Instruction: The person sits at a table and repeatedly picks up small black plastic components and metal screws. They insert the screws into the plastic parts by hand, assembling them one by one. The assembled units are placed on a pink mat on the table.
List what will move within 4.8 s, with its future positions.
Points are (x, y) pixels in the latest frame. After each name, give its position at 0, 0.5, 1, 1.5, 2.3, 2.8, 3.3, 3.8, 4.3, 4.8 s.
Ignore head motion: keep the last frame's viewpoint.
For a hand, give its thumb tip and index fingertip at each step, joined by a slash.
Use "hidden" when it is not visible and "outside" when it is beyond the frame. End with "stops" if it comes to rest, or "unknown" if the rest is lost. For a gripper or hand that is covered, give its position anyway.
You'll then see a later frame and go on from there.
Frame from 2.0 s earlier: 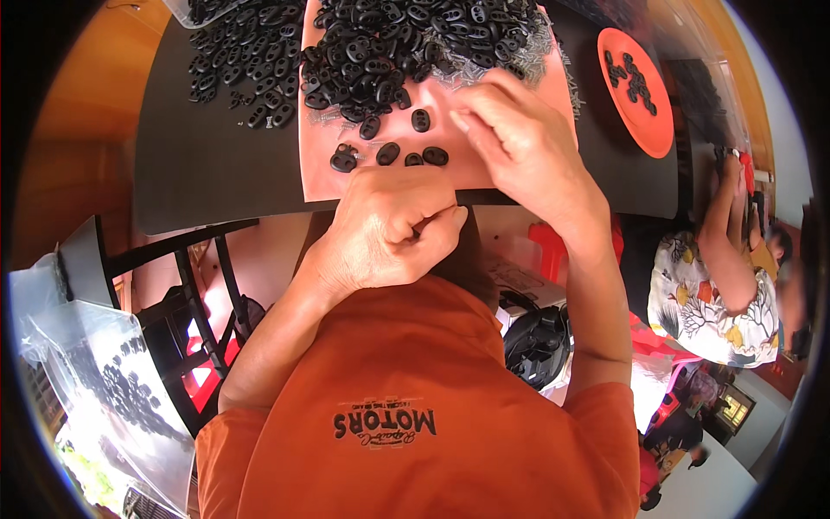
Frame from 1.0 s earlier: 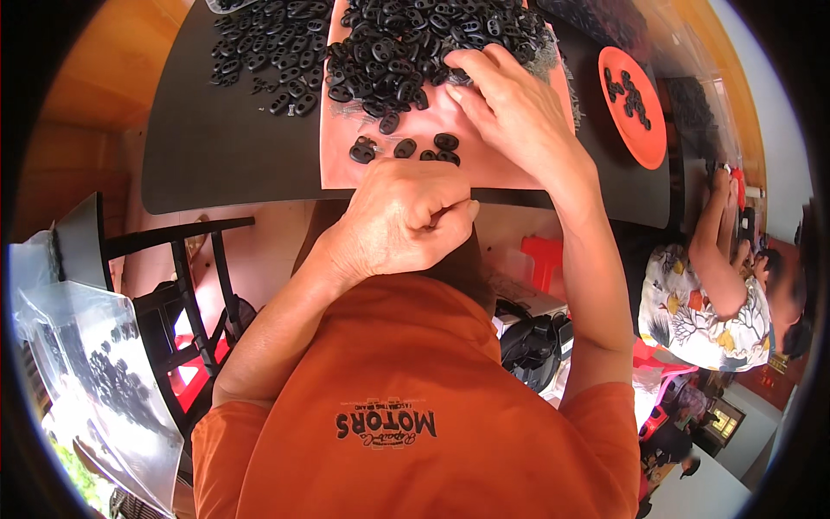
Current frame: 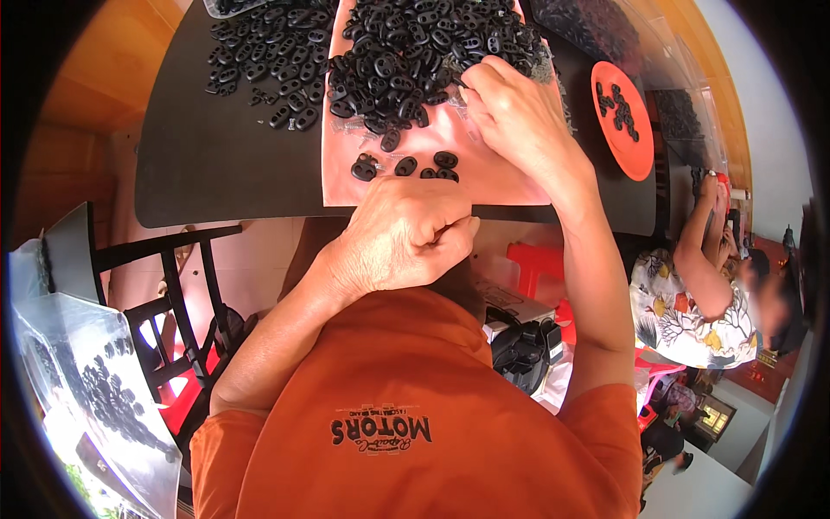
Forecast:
black plastic cord-lock plunger: hidden (471, 174) hidden hidden hidden (437, 214) (442, 208) (443, 205) (447, 201) (447, 196)
left hand: (462, 221)/(437, 229) (457, 209)/(443, 217) (480, 211)/(463, 228) (468, 213)/(464, 260) (428, 253)/(413, 266) (426, 222)/(410, 234) (429, 218)/(420, 230) (431, 201)/(428, 222) (436, 205)/(439, 218) (440, 201)/(430, 219)
right hand: (479, 93)/(485, 91) (484, 192)/(489, 182) (471, 225)/(479, 213) (479, 217)/(489, 218) (449, 245)/(461, 249) (492, 156)/(498, 150) (494, 135)/(497, 131) (482, 187)/(481, 186) (464, 179)/(466, 186) (455, 179)/(471, 189)

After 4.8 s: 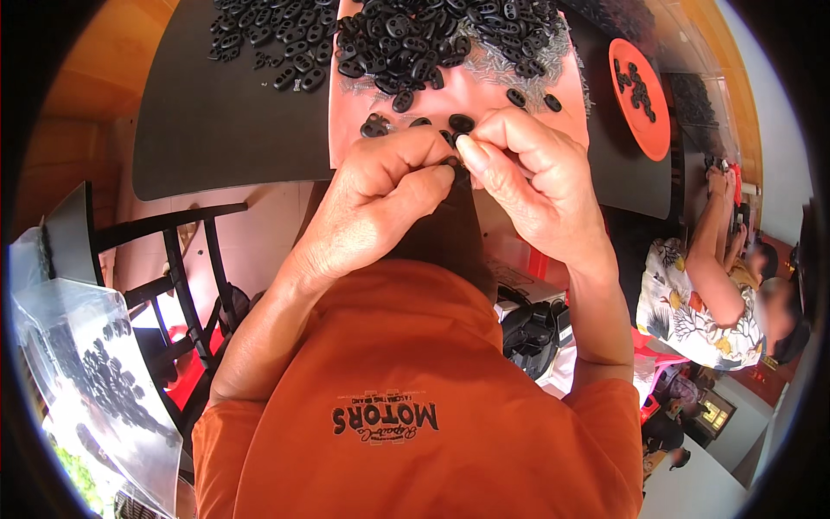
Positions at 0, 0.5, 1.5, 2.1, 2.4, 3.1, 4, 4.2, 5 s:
black plastic cord-lock plunger: (454, 167) (448, 171) (434, 175) (440, 177) (442, 176) (437, 175) hidden hidden (438, 180)
left hand: (446, 173)/(434, 193) (441, 175)/(430, 192) (417, 181)/(434, 188) (425, 182)/(423, 202) (431, 181)/(415, 203) (425, 180)/(418, 206) stops
right hand: (463, 148)/(482, 160) (454, 155)/(469, 173) (451, 171)/(460, 167) (449, 173)/(468, 179) (454, 179)/(469, 184) (442, 172)/(459, 183) (442, 174)/(454, 180) (442, 175)/(450, 179) (450, 173)/(464, 180)

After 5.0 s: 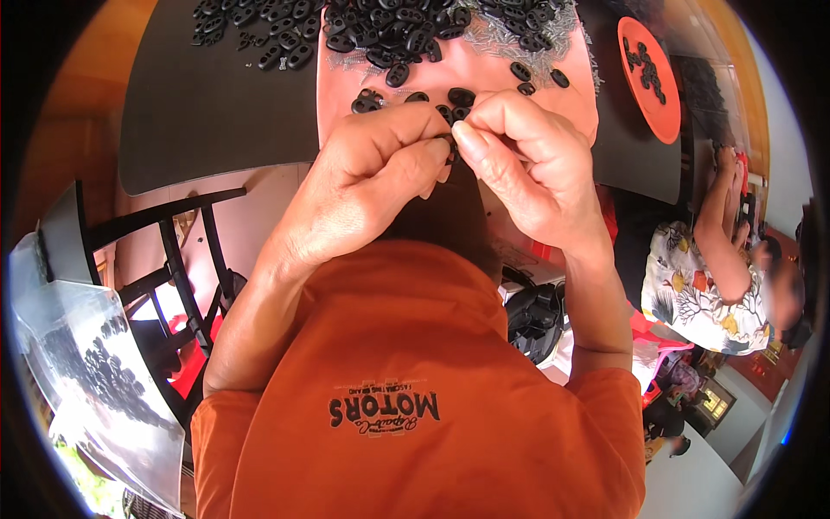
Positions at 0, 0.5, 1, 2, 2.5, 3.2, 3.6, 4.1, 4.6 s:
black oval plastic cord-lock shell: (460, 97) (460, 97) (460, 97) (460, 97) (460, 97) (460, 97) (467, 75) (461, 73) (479, 89)
black plastic cord-lock plunger: (449, 147) (451, 144) (454, 147) (456, 148) (457, 149) (458, 156) (460, 160) (464, 160) (479, 160)
small metal spring: hidden (469, 140) (469, 147) (471, 145) (472, 146) (476, 153) (478, 158) (480, 158) (498, 155)
left hand: (436, 145)/(432, 173) (442, 144)/(440, 170) (439, 147)/(438, 176) (446, 150)/(437, 169) (445, 152)/(433, 172) (444, 160)/(454, 164) (442, 166)/(446, 170) (442, 163)/(446, 176) (461, 162)/(467, 178)
right hand: (462, 138)/(476, 146) (480, 129)/(489, 135) (433, 27)/(448, 18) (486, 56)/(483, 49) (497, 75)/(498, 68) (509, 79)/(492, 61) (497, 80)/(484, 63) (474, 85)/(464, 63) (494, 76)/(469, 62)

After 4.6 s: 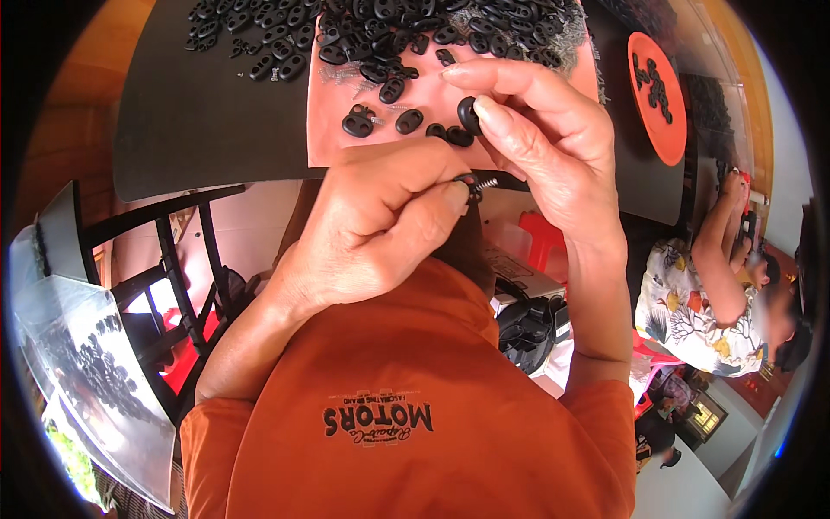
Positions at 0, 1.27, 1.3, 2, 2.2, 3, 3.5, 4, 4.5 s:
black oval plastic cord-lock shell: (469, 115) hidden hidden (471, 151) (473, 151) (483, 158) (478, 138) (470, 138) (479, 147)
black plastic cord-lock plunger: (468, 187) (454, 154) (456, 153) (437, 146) (437, 146) (436, 142) (439, 145) (446, 151) (451, 158)
small metal spring: (488, 183) (471, 146) (473, 147) (451, 139) (452, 137) (450, 134) (455, 138) (461, 146) hidden
left hand: (449, 189)/(455, 204) (444, 157)/(460, 169) (445, 158)/(460, 170) (412, 145)/(431, 168) (421, 144)/(436, 165) (421, 142)/(434, 163) (426, 153)/(440, 162) (435, 158)/(438, 177) (438, 161)/(432, 188)
right hand: (488, 100)/(462, 84) (476, 132)/(473, 127) (477, 136)/(474, 130) (485, 143)/(471, 126) (486, 149)/(470, 127) (496, 152)/(486, 145) (492, 134)/(480, 127) (489, 128)/(476, 126) (501, 128)/(477, 122)

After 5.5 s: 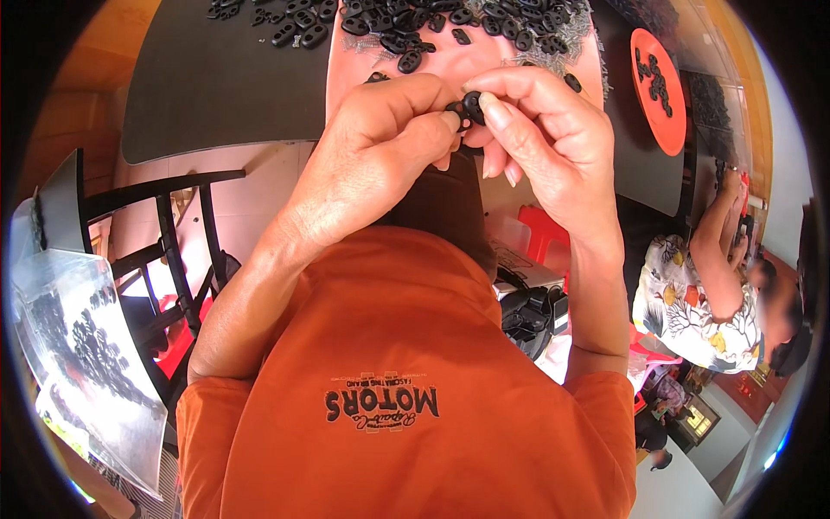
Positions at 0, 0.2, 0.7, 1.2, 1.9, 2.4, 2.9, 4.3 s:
black oval plastic cord-lock shell: (475, 108) (472, 109) (475, 107) (468, 109) (480, 100) (473, 102) (455, 110) (468, 106)
left hand: (448, 118)/(448, 143) (451, 121)/(447, 147) (457, 118)/(464, 133) (452, 118)/(458, 138) (461, 109)/(472, 131) (448, 110)/(462, 126) (428, 118)/(447, 134) (449, 116)/(460, 140)
right hand: (493, 105)/(476, 101) (488, 110)/(476, 99) (490, 109)/(477, 101) (483, 111)/(474, 104) (479, 114)/(482, 92) (471, 120)/(470, 90) (456, 137)/(454, 91) (443, 146)/(467, 81)

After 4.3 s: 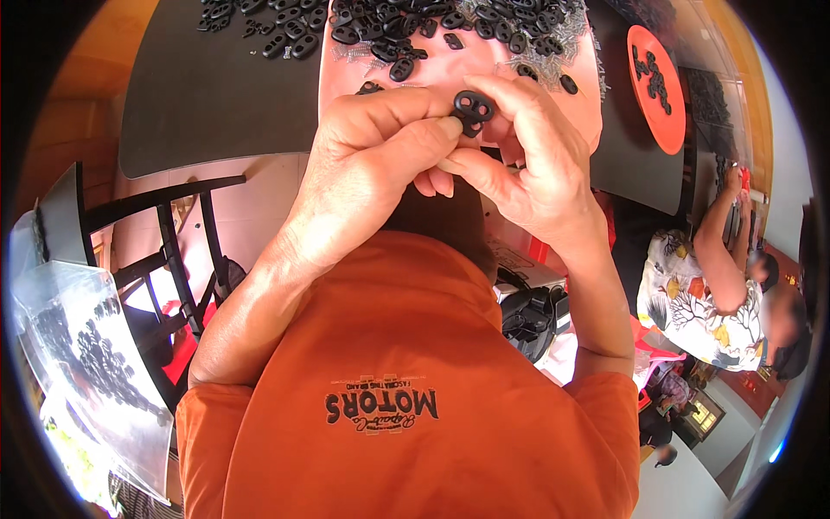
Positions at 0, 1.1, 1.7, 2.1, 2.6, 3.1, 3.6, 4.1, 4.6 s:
black oval plastic cord-lock shell: (473, 108) (463, 128) (469, 125) (475, 130) (472, 160) (476, 162) (480, 175) (470, 168) (477, 173)
black plastic cord-lock plunger: (468, 127) (462, 147) (469, 145) (471, 150) (472, 177) (471, 182) (476, 192) (467, 185) (469, 185)
left hand: (455, 118)/(465, 142) (446, 139)/(452, 166) (452, 133)/(458, 164) (458, 128)/(470, 151) (454, 153)/(445, 189) (447, 154)/(453, 190) (456, 170)/(442, 209) (445, 159)/(449, 192) (455, 158)/(450, 188)
right hand: (448, 148)/(472, 83) (457, 155)/(459, 107) (461, 149)/(456, 102) (450, 157)/(467, 108) (454, 190)/(467, 144) (454, 206)/(471, 139) (447, 213)/(499, 176) (436, 200)/(475, 157) (448, 199)/(476, 178)

